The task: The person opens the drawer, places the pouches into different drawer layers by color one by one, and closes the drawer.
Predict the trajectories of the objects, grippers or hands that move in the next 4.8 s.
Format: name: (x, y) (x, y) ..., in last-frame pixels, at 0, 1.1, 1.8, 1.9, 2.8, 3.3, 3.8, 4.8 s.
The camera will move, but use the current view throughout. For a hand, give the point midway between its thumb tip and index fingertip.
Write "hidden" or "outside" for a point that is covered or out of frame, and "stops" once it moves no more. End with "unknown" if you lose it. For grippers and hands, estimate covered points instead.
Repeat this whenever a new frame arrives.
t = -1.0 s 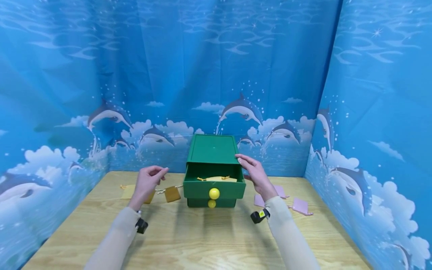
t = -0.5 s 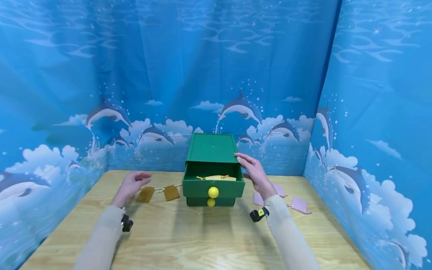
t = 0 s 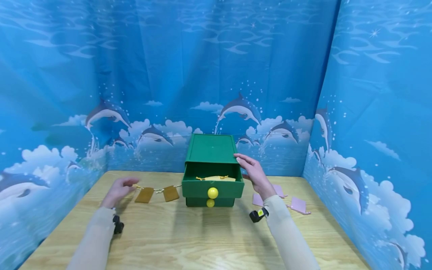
yellow drawstring pouch: (130, 191) (127, 197) (128, 200) (128, 199) (139, 184) (147, 177) (155, 171) (179, 162)
left hand: (135, 184) (126, 196) (125, 199) (126, 198) (139, 183) (148, 174) (154, 168) (177, 160)

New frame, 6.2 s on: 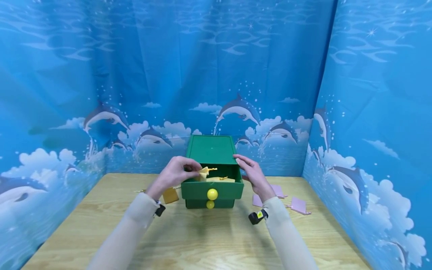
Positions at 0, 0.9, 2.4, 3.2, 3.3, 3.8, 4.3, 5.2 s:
green drawer with yellow knob: (213, 187) (213, 187) (213, 187) (213, 186) (213, 186) (213, 180) (212, 177) (212, 172)
left hand: (200, 174) (200, 168) (210, 192) (215, 195) (215, 193) (215, 186) (214, 181) (213, 175)

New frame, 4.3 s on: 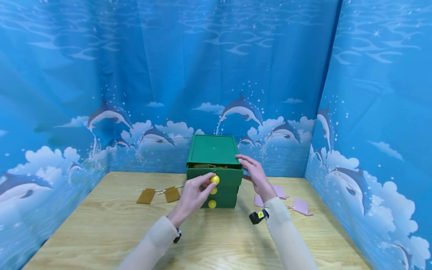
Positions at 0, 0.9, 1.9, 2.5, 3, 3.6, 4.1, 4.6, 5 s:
green drawer with yellow knob: (214, 190) (214, 190) (214, 190) (213, 187) (213, 188) (214, 191) (213, 195) (213, 197) (213, 199)
left hand: (216, 180) (215, 175) (213, 177) (215, 188) (215, 191) (215, 195) (215, 201) (215, 205) (215, 207)

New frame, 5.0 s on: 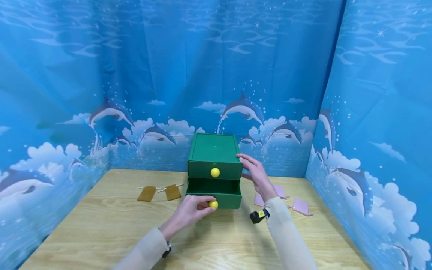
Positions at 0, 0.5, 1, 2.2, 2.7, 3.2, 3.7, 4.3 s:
left hand: (215, 206) (215, 209) (215, 211) (192, 188) (179, 182) (167, 179) (158, 185) (151, 192)

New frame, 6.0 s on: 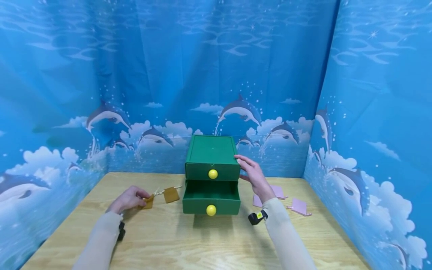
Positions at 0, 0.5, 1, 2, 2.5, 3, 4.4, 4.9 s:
brown drawstring pouch: (146, 202) (150, 195) (155, 189) (172, 183) (183, 184) (194, 187) (213, 192) (217, 192)
left hand: (146, 202) (151, 194) (155, 187) (171, 182) (182, 182) (193, 185) (212, 193) (216, 193)

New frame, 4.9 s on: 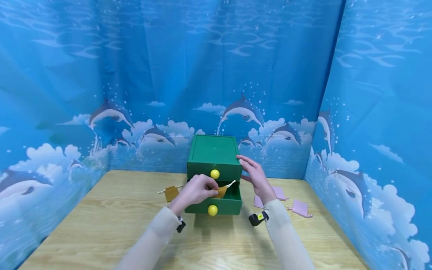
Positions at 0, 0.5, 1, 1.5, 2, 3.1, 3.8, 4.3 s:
left hand: (218, 193) (223, 194) (224, 192) (223, 191) (220, 188) (189, 173) (177, 177) (171, 183)

